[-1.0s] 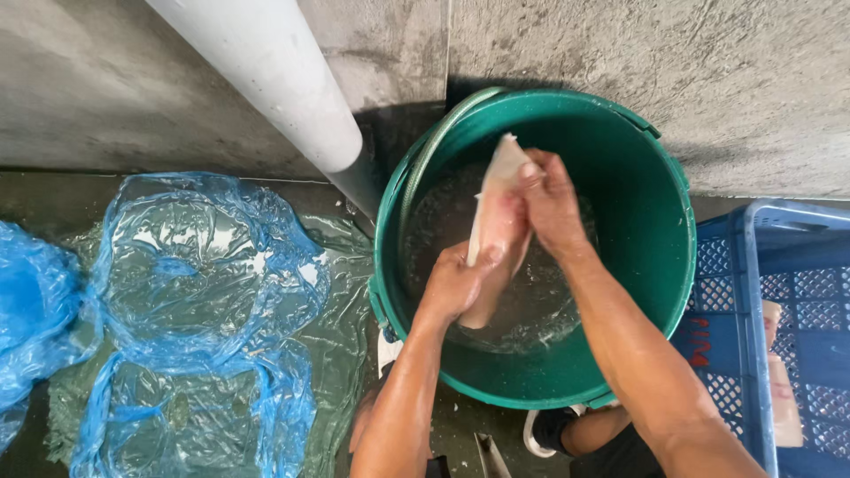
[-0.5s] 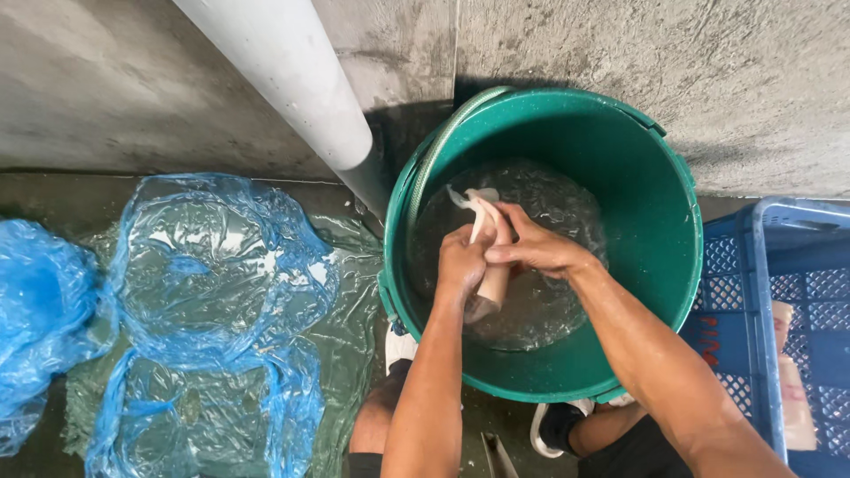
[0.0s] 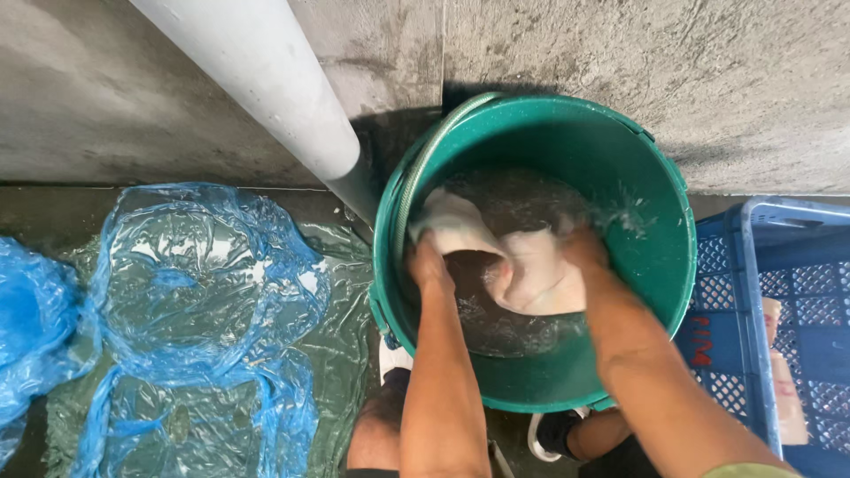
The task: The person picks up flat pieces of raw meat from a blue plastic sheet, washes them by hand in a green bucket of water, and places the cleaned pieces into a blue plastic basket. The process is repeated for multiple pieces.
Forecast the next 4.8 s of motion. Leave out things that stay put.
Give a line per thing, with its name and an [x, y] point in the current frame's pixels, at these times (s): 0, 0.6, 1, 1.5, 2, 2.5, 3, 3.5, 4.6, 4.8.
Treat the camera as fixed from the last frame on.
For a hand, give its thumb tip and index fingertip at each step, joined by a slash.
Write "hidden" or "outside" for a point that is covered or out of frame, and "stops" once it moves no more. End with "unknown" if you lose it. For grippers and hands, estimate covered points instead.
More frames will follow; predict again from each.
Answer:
pale pork skin slab: [511, 259] [496, 246] [527, 240] [508, 231] [499, 232] [517, 251] [522, 201] [418, 176] [410, 222] [410, 222]
left hand: [425, 229]/[420, 235] [434, 252]/[436, 263] [468, 256]/[464, 264] [472, 221]/[479, 220] [442, 228]/[462, 235] [492, 268]/[464, 265] [511, 292]/[481, 214] [404, 271]/[362, 229] [497, 278]/[501, 227] [506, 280]/[506, 232]
right hand: [566, 231]/[579, 210] [528, 265]/[539, 251] [456, 262]/[452, 236] [477, 246]/[480, 235] [530, 215]/[518, 217] [513, 273]/[517, 271] [583, 176]/[579, 161] [478, 109]/[475, 95] [533, 257]/[540, 262] [545, 265]/[533, 245]

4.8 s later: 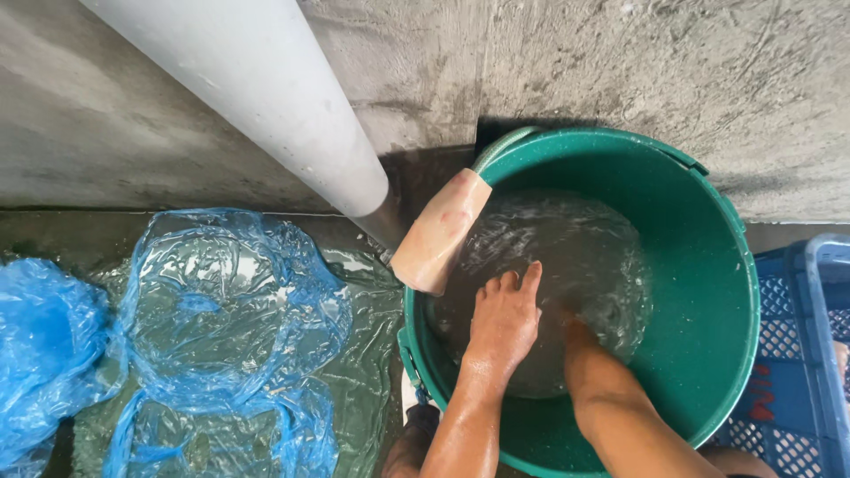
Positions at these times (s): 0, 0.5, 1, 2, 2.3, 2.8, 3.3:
pork skin slab with red number stamp: hidden hidden [573, 267] [519, 289] [552, 305] [525, 294] [527, 292]
left hand: [536, 309]/[535, 258] [519, 306]/[532, 263] [532, 291]/[504, 270] [512, 272]/[534, 279] [513, 290]/[521, 299] [491, 287]/[492, 295] [502, 284]/[517, 289]
right hand: [575, 293]/[560, 272] [542, 298]/[533, 268] [630, 265]/[605, 242] [567, 271]/[553, 263] [578, 284]/[585, 283] [558, 307]/[567, 304] [548, 287]/[533, 307]

